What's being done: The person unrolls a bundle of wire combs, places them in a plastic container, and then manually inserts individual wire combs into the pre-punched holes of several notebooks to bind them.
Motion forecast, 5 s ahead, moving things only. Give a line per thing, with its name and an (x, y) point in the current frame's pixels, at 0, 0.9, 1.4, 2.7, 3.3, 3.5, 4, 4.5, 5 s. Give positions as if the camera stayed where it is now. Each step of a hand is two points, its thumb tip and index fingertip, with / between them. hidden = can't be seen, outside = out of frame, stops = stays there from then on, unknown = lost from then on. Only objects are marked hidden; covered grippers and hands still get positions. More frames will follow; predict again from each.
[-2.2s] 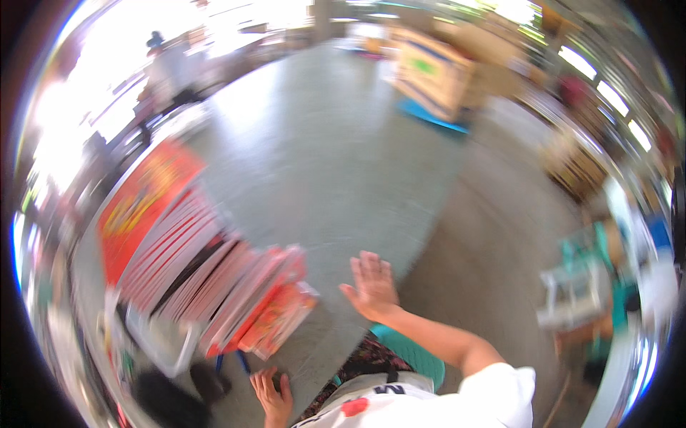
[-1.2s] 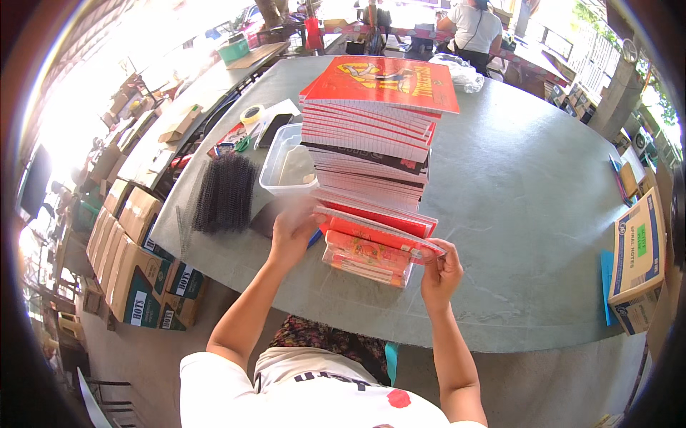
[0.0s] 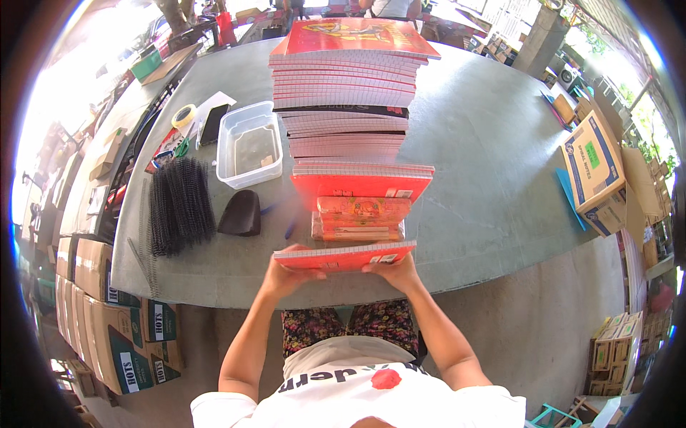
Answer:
red volleyball notebook: (343, 257) (360, 186) (362, 180) (360, 186) (368, 189) (360, 191) (362, 185) (360, 187) (355, 192)
black curved rubber pad: (241, 214) (241, 214) (241, 214) (241, 214) (241, 214) (241, 214) (241, 214) (230, 209) (308, 201)
black spiral wire coil: hidden (133, 217) (140, 240) hidden hidden (249, 207) (271, 196) (247, 210) (268, 191)
left hand: (321, 275)/(315, 260) (146, 230)/(148, 232) (131, 254)/(134, 257) (287, 205)/(288, 195) (290, 188)/(286, 177) (264, 202)/(277, 185) (277, 206)/(279, 196) (218, 199)/(211, 185) (289, 204)/(294, 180)
right hand: (364, 264)/(367, 251) (358, 182)/(359, 174) (358, 181)/(355, 163) (303, 191)/(307, 184) (315, 190)/(303, 175) (315, 191)/(309, 173) (305, 184)/(312, 171) (311, 191)/(308, 176) (367, 190)/(366, 180)

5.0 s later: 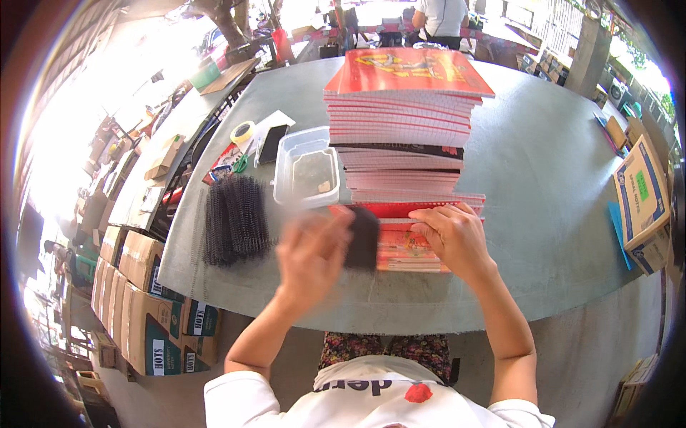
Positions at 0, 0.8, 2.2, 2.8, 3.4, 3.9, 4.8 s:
black curved rubber pad: (359, 238) (355, 225) (438, 237) (455, 244) (423, 302) stops
black spiral wire coil: (322, 224) (369, 223) (370, 212) (391, 208) (401, 220) (406, 223) (403, 215)
left hand: (340, 238)/(347, 216) (350, 232)/(368, 213) (425, 238)/(443, 220) (444, 241)/(459, 222) (437, 232)/(430, 225) (457, 229)/(449, 218) (227, 209)/(228, 206)
right hand: (417, 228)/(418, 218) (416, 238)/(408, 225) (475, 216)/(449, 218) (480, 216)/(454, 214) (459, 229)/(458, 222) (468, 233)/(471, 224) (451, 223)/(452, 212)

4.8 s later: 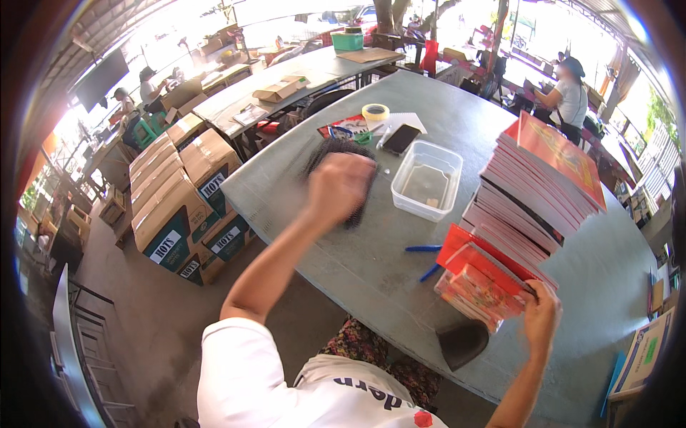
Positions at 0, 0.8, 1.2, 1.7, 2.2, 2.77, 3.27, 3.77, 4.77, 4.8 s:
red volleyball notebook: (493, 278) (566, 350) stops
red volleyball notebook: (482, 253) (482, 253) (504, 264) (485, 263) (480, 257) (478, 257) (492, 268) (505, 267) (517, 266) (516, 266)
black spiral wire coil: (498, 264) (558, 336) stops
black spiral wire coil: hidden (286, 108) (406, 207) (390, 165) (386, 215) stops
black spiral wire coil: hidden hidden hidden hidden hidden (275, 178) (312, 148) (412, 250) (429, 237) (429, 237)
left hand: (363, 168)/(365, 166) (263, 111)/(255, 107) (417, 263)/(441, 263) (372, 190)/(379, 182) (272, 188)/(273, 183) (274, 190)/(275, 195) (264, 163)/(261, 150) (433, 269)/(440, 234) (455, 242)/(455, 235) (454, 242)/(454, 234)
right hand: (526, 292)/(530, 284) (561, 339)/(565, 339) (488, 253)/(499, 233) (486, 269)/(484, 254) (482, 260)/(492, 247) (484, 258)/(489, 248) (477, 274)/(479, 265) (468, 257)/(484, 255) (470, 247)/(468, 240) (470, 248)/(468, 241)

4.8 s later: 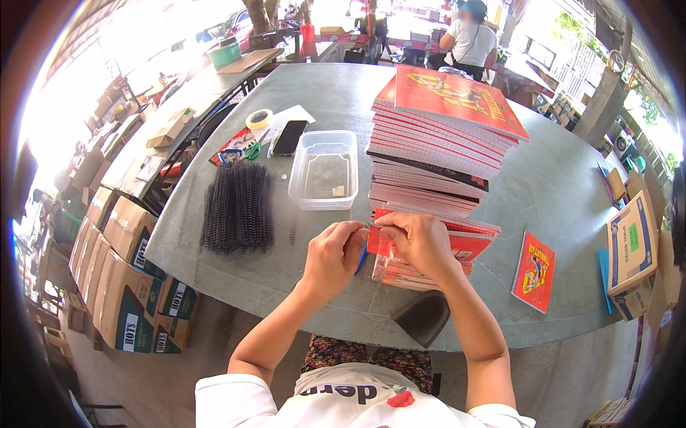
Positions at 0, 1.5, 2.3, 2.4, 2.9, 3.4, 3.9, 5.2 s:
black curved rubber pad: (422, 317) (426, 329) (395, 242) (377, 234) (393, 274) (408, 265) (423, 258) (433, 324)
black spiral wire coil: (332, 238) (346, 231) (366, 226) (364, 227) (355, 230) (403, 236) (424, 234) (432, 235)
left hand: (361, 231)/(358, 224) (429, 323)/(434, 297) (376, 239)/(378, 228) (353, 220)/(334, 199) (377, 261)/(392, 250) (398, 259)/(407, 251) (417, 253)/(430, 243) (438, 311)/(445, 300)
right hand: (381, 230)/(377, 223) (383, 234)/(382, 219) (426, 239)/(430, 229) (420, 242)/(426, 233) (432, 243)/(436, 238) (441, 249)/(440, 242) (469, 244)/(465, 236) (461, 253)/(458, 240)

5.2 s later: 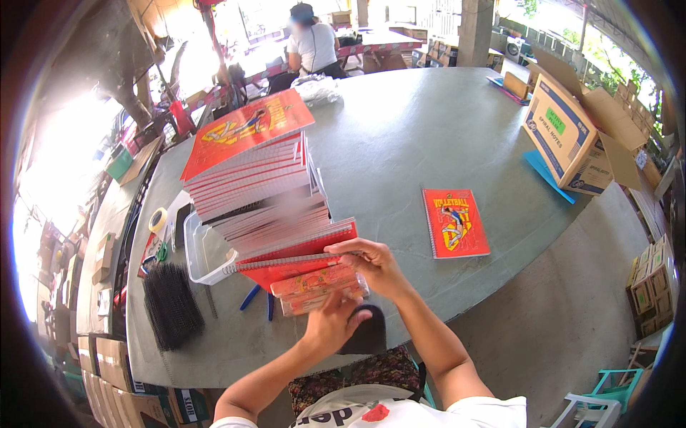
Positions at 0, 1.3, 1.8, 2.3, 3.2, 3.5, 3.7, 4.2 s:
red volleyball notebook: (300, 267) (404, 255) (462, 224) (462, 217) (448, 226) stops
red volleyball notebook: (300, 246) (300, 246) (300, 246) (300, 246) (285, 276) (280, 283) (282, 272) (277, 272)
black spiral wire coil: (210, 301) (210, 301) (210, 301) (210, 301) (119, 323) (220, 292) (228, 287) (223, 320)
black spiral wire coil: (295, 260) (400, 302) (434, 225) (437, 219) (424, 227) stops
left hand: (358, 316)/(359, 304) (425, 339)/(440, 317) (335, 328)/(336, 310) (269, 345)/(265, 330) (119, 321)/(117, 314) (220, 301)/(224, 296) (230, 288)/(231, 279) (249, 287)/(244, 279)
right hand: (337, 259)/(330, 248) (439, 264)/(441, 242) (489, 230)/(488, 219) (488, 228)/(483, 219) (271, 279)/(263, 258) (281, 300)/(272, 295) (255, 279)/(265, 269) (260, 275)/(258, 266)

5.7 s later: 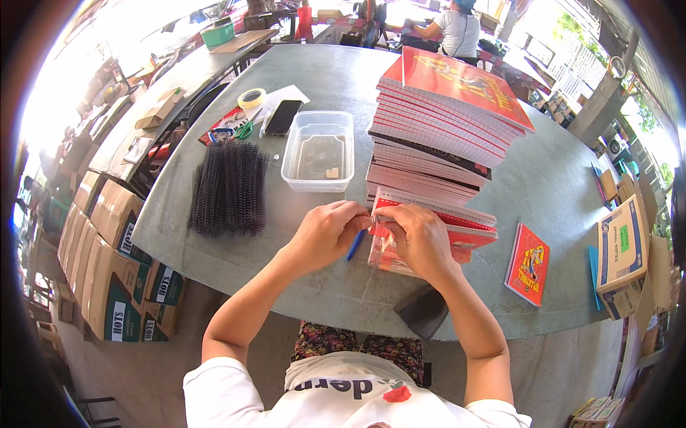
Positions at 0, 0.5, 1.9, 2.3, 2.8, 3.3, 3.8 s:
red volleyball notebook: (434, 231) (437, 237) (427, 224) (429, 229) (431, 229) (425, 219) (428, 218)
black curved rubber pad: (421, 311) (421, 311) (378, 235) (371, 217) (399, 223) (420, 231) (453, 232)
black spiral wire coil: (332, 227) (332, 227) (336, 194) (324, 214) (339, 207) (354, 185) (416, 201)
left hand: (364, 226)/(361, 216) (363, 229)/(366, 216) (359, 230)/(369, 208) (337, 212)/(356, 191) (380, 213)/(395, 199) (406, 219)/(418, 204) (425, 206)/(436, 191)
right hand: (389, 229)/(381, 214) (391, 236)/(395, 223) (412, 220)/(415, 210) (409, 233)/(408, 222) (441, 240)/(440, 230) (454, 228)/(453, 222) (455, 231)/(453, 223)

